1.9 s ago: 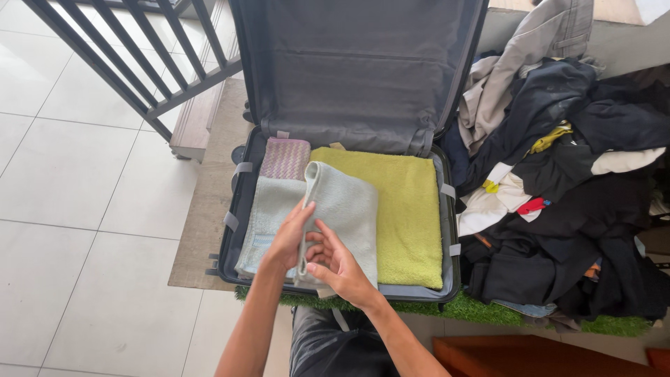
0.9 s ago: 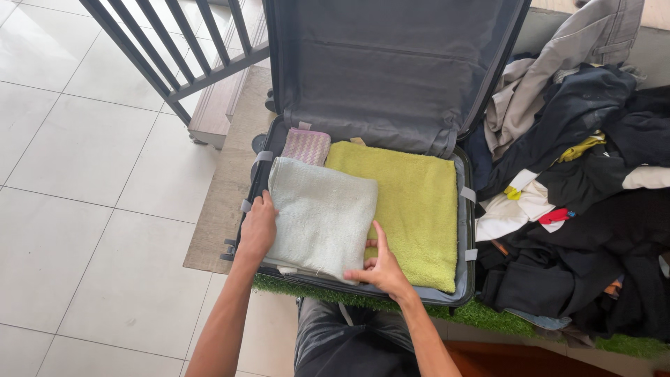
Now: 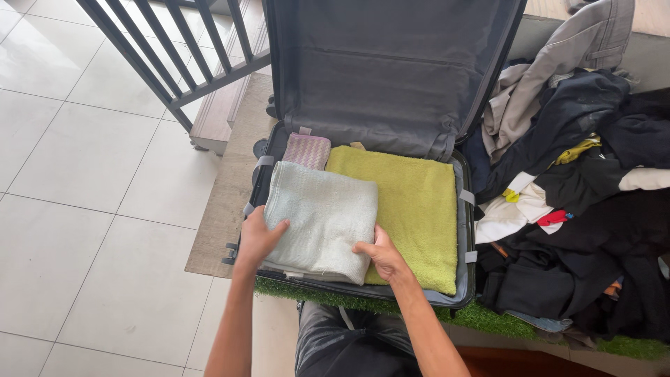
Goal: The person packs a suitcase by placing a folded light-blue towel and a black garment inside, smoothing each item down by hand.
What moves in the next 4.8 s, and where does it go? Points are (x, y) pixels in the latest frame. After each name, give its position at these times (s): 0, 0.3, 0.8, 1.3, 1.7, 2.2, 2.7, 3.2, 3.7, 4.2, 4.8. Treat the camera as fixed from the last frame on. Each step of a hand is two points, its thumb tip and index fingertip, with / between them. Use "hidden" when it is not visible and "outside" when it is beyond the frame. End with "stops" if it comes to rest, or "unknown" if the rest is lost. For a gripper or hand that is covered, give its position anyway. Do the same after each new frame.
light-blue folded towel: (320, 222) (321, 224) (329, 187) (325, 182) stops
left hand: (286, 224)/(268, 211) (288, 211)/(280, 211) (292, 186)/(289, 168) (277, 187)/(268, 162) (275, 191)/(275, 161) (338, 172)/(324, 145) (318, 168)/(289, 145) (336, 167)/(321, 139) (339, 173)/(312, 140) (330, 180)/(310, 151) (325, 176)/(309, 151)
right hand: (351, 245)/(358, 221) (344, 243)/(354, 224) (358, 211)/(366, 190) (347, 213)/(370, 186) (341, 217)/(368, 177) (337, 223)/(357, 180) (348, 216)/(356, 179) (361, 169)/(361, 152) (347, 183)/(361, 156) (329, 207)/(359, 173) (334, 170)/(354, 144)

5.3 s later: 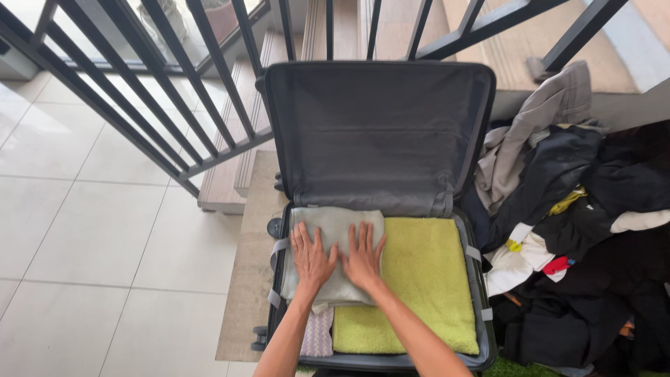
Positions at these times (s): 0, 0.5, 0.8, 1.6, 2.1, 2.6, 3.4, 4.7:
black T-shirt: (550, 176) (550, 176) (550, 176) (550, 176) (550, 176) (550, 176) (550, 176) (544, 199)
left hand: (336, 248)/(315, 226) (335, 244)/(309, 216) (334, 247)/(307, 218) (325, 281)/(305, 256) (321, 291)/(303, 266) (319, 286)/(308, 271) (386, 277)/(377, 259) (387, 275)/(376, 262)
right hand: (337, 255)/(352, 226) (329, 284)/(342, 250) (327, 287)/(343, 253) (332, 275)/(347, 243) (347, 290)/(360, 264) (367, 306)/(373, 275) (518, 207)/(528, 198) (551, 240)/(547, 234)

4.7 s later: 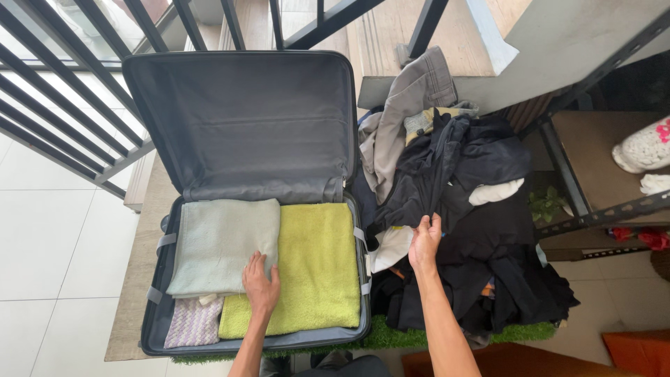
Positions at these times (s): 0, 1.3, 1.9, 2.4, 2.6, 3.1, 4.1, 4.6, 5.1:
black T-shirt: (421, 178) (421, 182) (398, 224) (386, 230) (379, 250) (345, 311) outside outside outside
left hand: (274, 266)/(264, 255) (387, 218)/(387, 221) (365, 309)/(365, 299) (330, 299)/(328, 291) (313, 312)/(315, 302) (238, 356)/(241, 351) outside outside outside
right hand: (425, 218)/(423, 212) (435, 234)/(415, 226) (420, 195)/(420, 196) (419, 239)/(403, 237) (418, 256)/(407, 251) (398, 326)/(383, 314) (286, 339)/(283, 319) (376, 307)/(373, 292) (392, 331)/(390, 320)

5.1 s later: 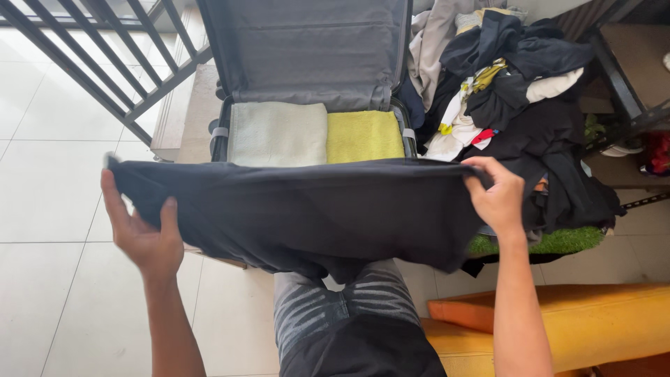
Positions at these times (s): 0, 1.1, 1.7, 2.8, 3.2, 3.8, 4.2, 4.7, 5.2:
black T-shirt: (309, 215) (299, 215) (322, 229) (317, 249) (317, 243) (334, 176) (323, 195) (328, 137) (334, 151)
left hand: (177, 198)/(128, 169) (105, 185)/(79, 164) (200, 193)/(196, 184) (175, 220)/(187, 231) (150, 202)/(159, 199) (152, 114)/(150, 113) (205, 151)/(191, 144) (182, 79)/(201, 67) (228, 74)/(238, 68)
right hand: (472, 172)/(471, 160) (468, 207)/(465, 197) (420, 186)/(430, 182) (444, 210)/(431, 214) (461, 197)/(461, 191) (507, 139)/(512, 138) (440, 182)/(439, 182) (481, 115)/(481, 116) (464, 91)/(464, 96)

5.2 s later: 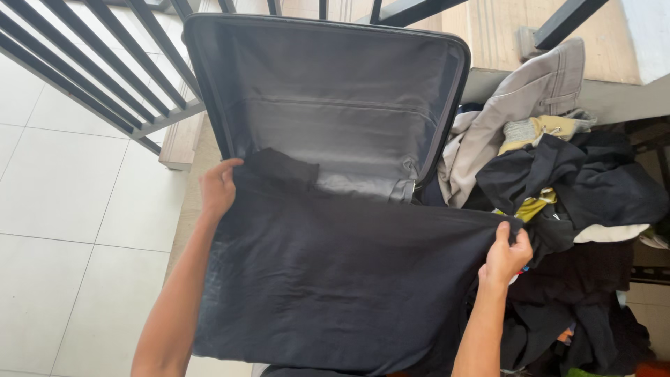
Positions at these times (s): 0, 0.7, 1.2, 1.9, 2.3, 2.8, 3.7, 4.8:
black T-shirt: (340, 283) (339, 263) (352, 255) (339, 257) (333, 271) (332, 272) (338, 268) (339, 297)
left hand: (228, 169)/(240, 161) (218, 139)/(227, 118) (246, 150)/(252, 135) (235, 228)/(222, 219) (210, 221)/(201, 219) (209, 296)/(208, 299) (217, 338)/(222, 333) outside
right hand: (508, 219)/(506, 223) (514, 196)/(513, 193) (497, 177)/(502, 176) (434, 209)/(437, 196) (429, 218)/(430, 205) (431, 291)/(443, 277) (453, 364)/(447, 360) outside/(494, 366)

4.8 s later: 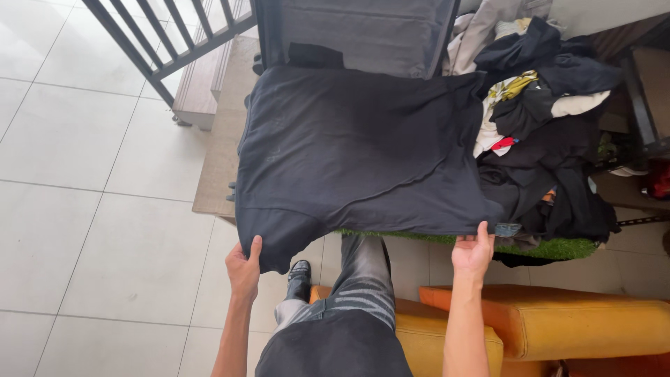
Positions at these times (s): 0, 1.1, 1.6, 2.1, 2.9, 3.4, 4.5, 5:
black T-shirt: (361, 157) (361, 154) (365, 135) (368, 130) (366, 126) (367, 125) (368, 125) (358, 116)
left hand: (257, 238)/(261, 236) (252, 221)/(254, 214) (241, 168)/(248, 168) (253, 132)/(257, 133) (266, 139)/(268, 131) (274, 126)/(269, 123) (269, 150)/(266, 134) (292, 161)/(285, 140)
right hand: (486, 224)/(486, 216) (511, 224)/(506, 224) (514, 188)/(509, 192) (492, 159)/(493, 164) (480, 176)/(482, 171) (442, 158)/(452, 152) (319, 159)/(321, 149) (305, 150)/(307, 133)

